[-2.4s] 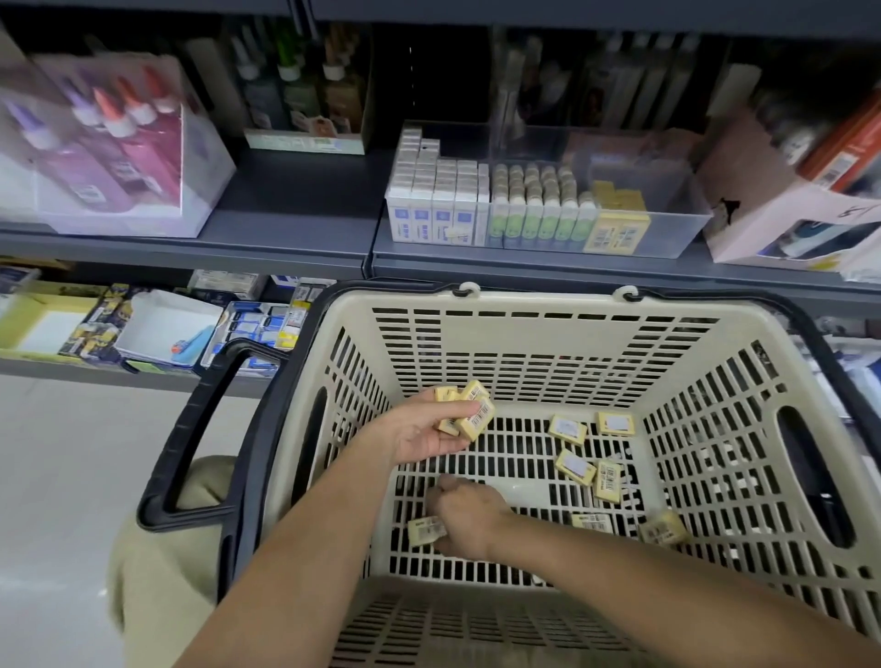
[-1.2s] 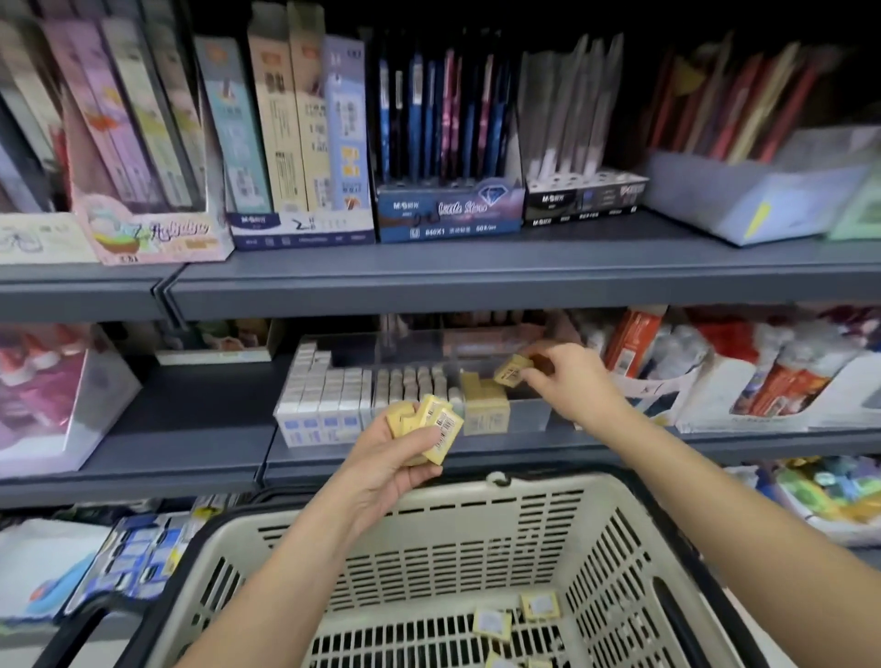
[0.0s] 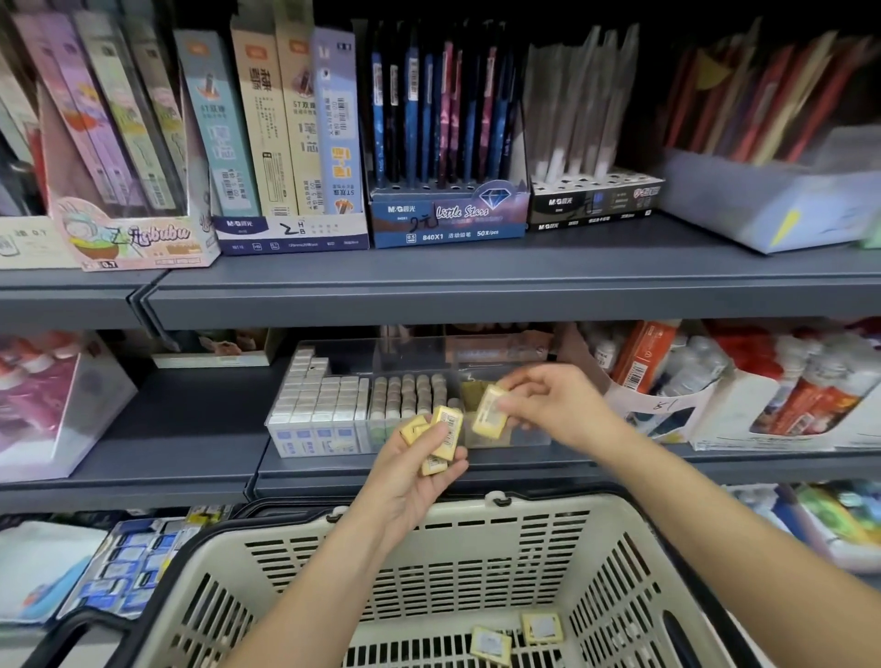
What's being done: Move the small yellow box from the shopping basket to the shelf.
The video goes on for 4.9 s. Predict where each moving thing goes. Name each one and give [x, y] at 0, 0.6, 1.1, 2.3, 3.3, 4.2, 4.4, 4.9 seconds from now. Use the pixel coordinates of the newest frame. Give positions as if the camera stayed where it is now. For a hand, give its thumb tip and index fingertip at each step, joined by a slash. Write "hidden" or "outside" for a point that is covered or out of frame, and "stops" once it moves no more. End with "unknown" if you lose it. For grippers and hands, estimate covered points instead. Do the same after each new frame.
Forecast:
small yellow box: [490, 412] [526, 413] [522, 425] stops
bunch of small yellow boxes: [435, 438] [434, 435] [437, 436] [445, 439] [449, 438] [532, 375] [515, 385] hidden
left hand: [450, 433]/[446, 417] [449, 430]/[445, 415] [454, 431]/[449, 418] [455, 431]/[448, 422] [459, 438]/[460, 425] [447, 479]/[452, 467] [434, 526]/[441, 514] [430, 580]/[440, 572]
right hand: [500, 398]/[501, 389] [522, 401]/[520, 391] [523, 414]/[507, 409] [520, 395]/[509, 396] [530, 387]/[511, 393] [547, 369]/[531, 365] [524, 377]/[513, 377] [511, 405]/[502, 399]

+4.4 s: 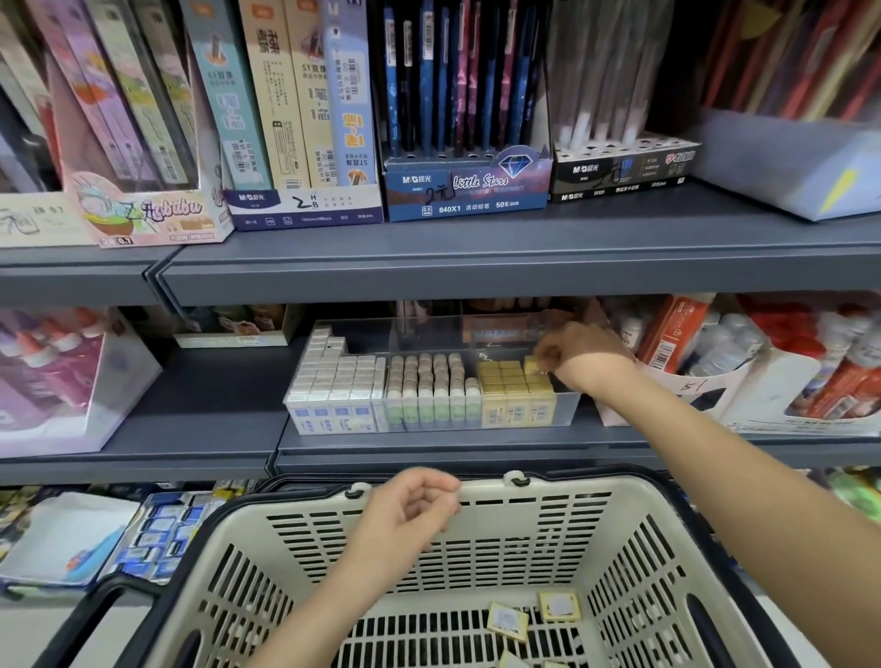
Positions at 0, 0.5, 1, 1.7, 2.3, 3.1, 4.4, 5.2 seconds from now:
small yellow box: [508, 621] [508, 621] [505, 627] [429, 612] [444, 620] hidden hidden hidden
small yellow box: [512, 661] [512, 661] [512, 661] [430, 641] [412, 631] outside [419, 662] [400, 640]
small yellow box: hidden outside outside outside outside outside outside [408, 650]
small yellow box: hidden hidden outside outside outside outside [450, 656] [428, 637]
left hand: [451, 505]/[458, 493] [447, 558]/[457, 549] outside/[465, 645] [431, 600]/[450, 608] [445, 604]/[451, 601] outside/[456, 646] [457, 650]/[461, 623] [445, 628]/[446, 589]
right hand: [543, 357]/[532, 357] [530, 384]/[521, 379] [507, 666]/[517, 610] outside/[432, 621] [446, 606]/[440, 606] [481, 667]/[500, 646] [448, 648]/[459, 641] outside

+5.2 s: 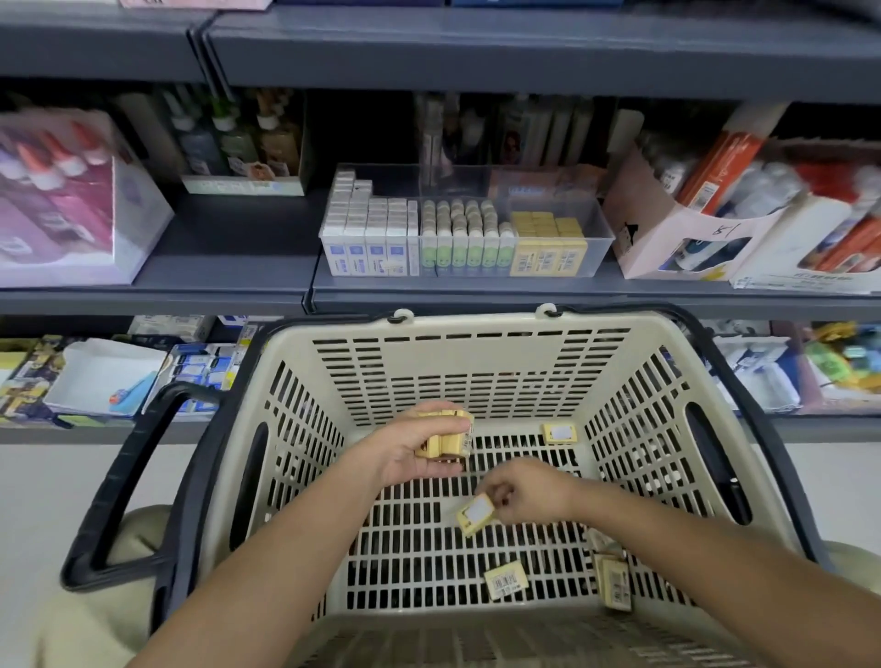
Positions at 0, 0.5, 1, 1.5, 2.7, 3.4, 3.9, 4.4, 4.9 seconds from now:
small yellow box: [438, 438] [472, 255] [473, 254] [472, 256] [464, 270] stops
small yellow box: [450, 438] [505, 228] [503, 219] [497, 219] [482, 232] [479, 221] [491, 226] [494, 222] [505, 208]
small yellow box: [461, 437] [505, 244] [502, 242] [500, 242] [490, 253] [499, 251] [526, 178] [518, 201] hidden
small yellow box: [476, 512] [550, 310] [578, 196] [564, 209] hidden hidden hidden hidden hidden
left hand: [478, 428]/[473, 407] [505, 249]/[503, 226] [506, 243]/[500, 226] [505, 244]/[500, 228] [491, 262]/[484, 241] [495, 256]/[493, 236] [499, 262]/[501, 244] [500, 264]/[509, 243] [499, 253]/[501, 240]
right hand: [491, 505]/[471, 486] [553, 297]/[551, 299] [595, 195]/[574, 189] [567, 211]/[556, 223] [526, 185]/[522, 186] [494, 229]/[492, 232] [529, 157]/[531, 160] [519, 169]/[510, 177] [509, 227]/[499, 222]

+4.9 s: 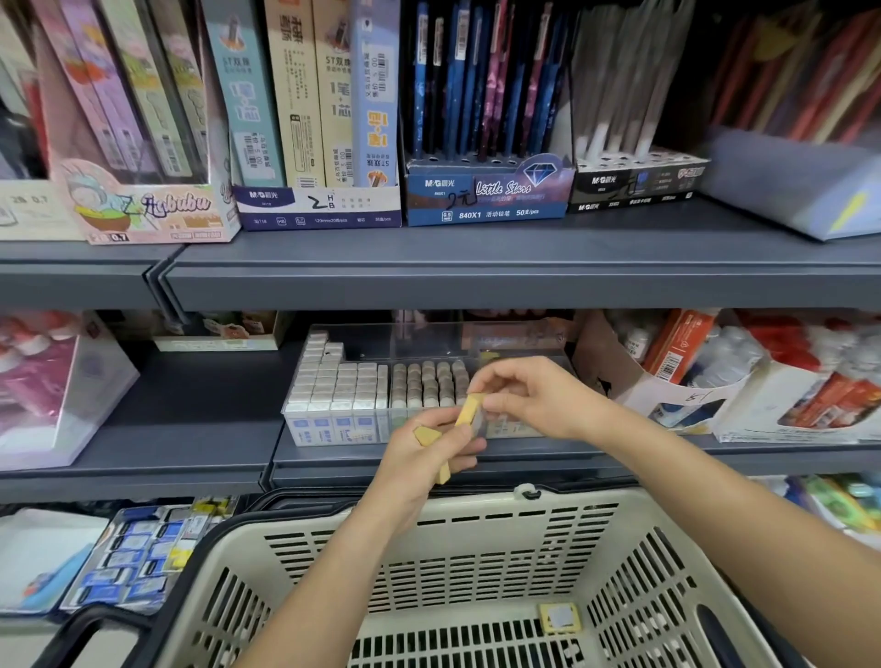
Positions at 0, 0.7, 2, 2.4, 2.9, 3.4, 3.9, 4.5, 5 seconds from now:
small yellow box: [431, 443] [431, 443] [452, 432] [503, 333] [489, 345] hidden hidden hidden hidden
small yellow box: [468, 410] [484, 384] hidden hidden hidden hidden hidden hidden hidden
small yellow box: [559, 617] [559, 617] [559, 617] [559, 617] [559, 617] [559, 617] [573, 625] [530, 659] outside
left hand: [470, 428]/[472, 412] [474, 436]/[467, 416] [477, 444]/[462, 415] [444, 462]/[440, 451] [448, 498]/[427, 467] [479, 549]/[479, 511] outside/[576, 616] outside outside
right hand: [479, 403]/[468, 400] [499, 371]/[498, 361] [459, 428]/[459, 421] [513, 317]/[520, 309] [494, 335]/[479, 336] [530, 466]/[512, 444] outside/[585, 649] outside outside

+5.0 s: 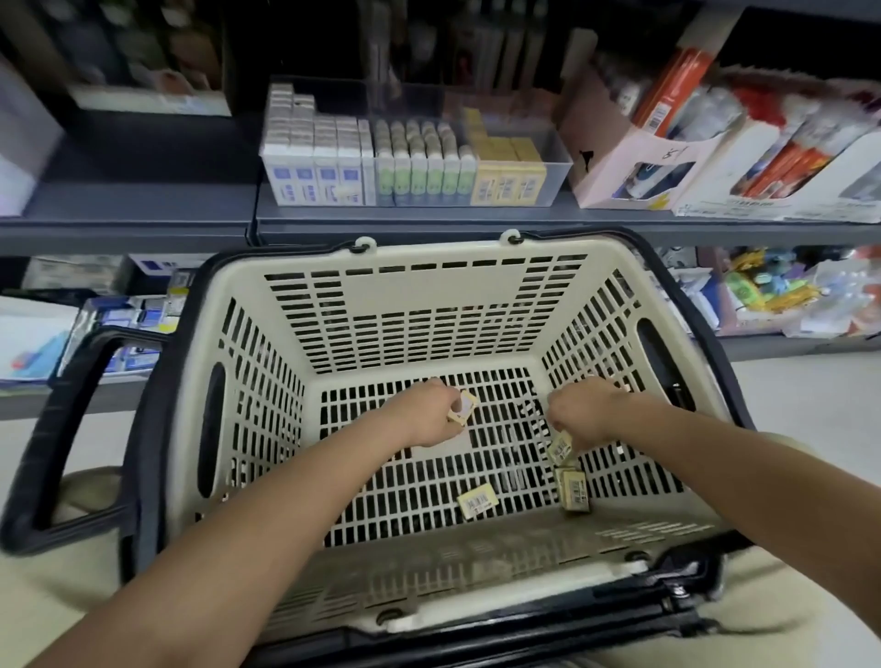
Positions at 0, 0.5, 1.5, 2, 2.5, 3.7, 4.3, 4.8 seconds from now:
small yellow box: [464, 406] [463, 406] [463, 406] [457, 403] [451, 400] [418, 414] [417, 392] [418, 380]
small yellow box: [560, 446] [531, 442] [466, 434] [466, 434] [466, 434] [437, 405] [434, 397] [429, 391]
small yellow box: [574, 490] [574, 490] [562, 497] [455, 415] [403, 392] [409, 417] [413, 402] [405, 377]
small yellow box: hidden hidden [469, 455] [469, 455] [469, 455] [446, 425] [443, 398] [435, 396]
left hand: [464, 424]/[459, 405] [538, 494]/[575, 482] [455, 449]/[459, 422] [465, 431]/[467, 429] [406, 379]/[418, 383] [442, 395]/[429, 407] [447, 386]/[439, 389] [439, 392]/[426, 383]
right hand: [570, 446]/[562, 428] [549, 406]/[527, 378] [561, 493]/[549, 479] [476, 405]/[464, 403] [463, 410]/[455, 397] [453, 439]/[429, 390] [448, 412]/[442, 382] [483, 504]/[453, 480]

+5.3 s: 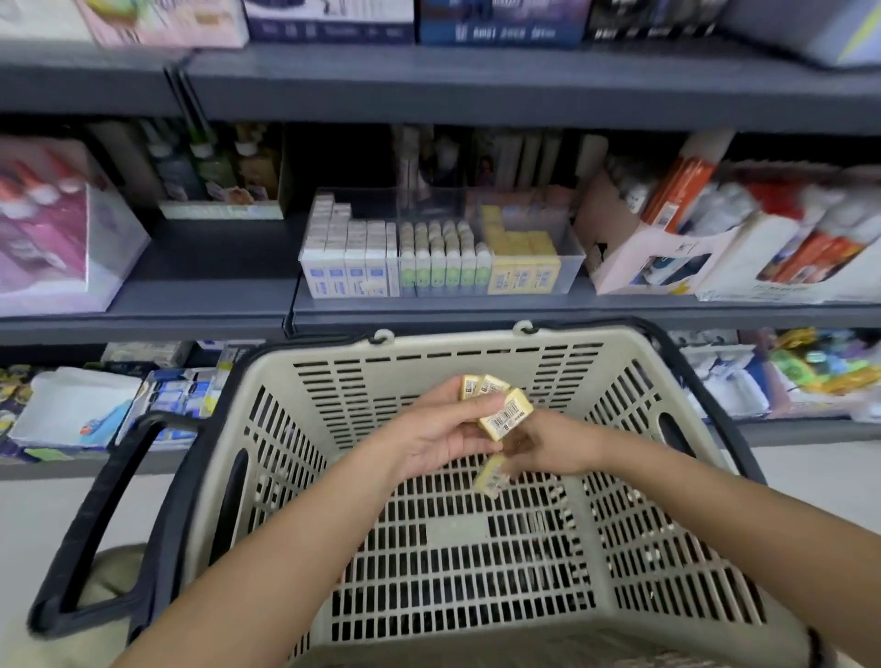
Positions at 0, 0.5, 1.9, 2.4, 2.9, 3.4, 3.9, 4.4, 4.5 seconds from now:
small yellow box: [491, 388] [445, 246] [451, 261] [454, 262] [452, 261] [435, 274] [433, 270] [437, 276] [441, 277]
small yellow box: [502, 410] [462, 251] [471, 263] [475, 260] [473, 261] [491, 224] [493, 200] [494, 201] hidden
small yellow box: [472, 388] [426, 252] [433, 266] [435, 266] [434, 268] [423, 267] stops
small yellow box: [491, 477] [539, 206] hidden hidden hidden hidden hidden hidden hidden
small yellow box: [508, 415] [467, 262] [495, 247] [519, 202] [514, 209] hidden hidden hidden hidden
left hand: [506, 400]/[507, 385] [454, 254]/[459, 249] [463, 268]/[458, 257] [466, 269]/[462, 260] [464, 265]/[461, 258] [450, 257]/[450, 258] [448, 259]/[451, 259] [439, 265]/[451, 258] [436, 268]/[452, 259]
right hand: [501, 462]/[489, 438] [552, 203]/[543, 191] [497, 239]/[497, 232] [521, 188]/[525, 192] [508, 202]/[500, 208] [504, 220]/[501, 210] [497, 189]/[500, 188] [492, 193]/[484, 194] [477, 200]/[469, 203]

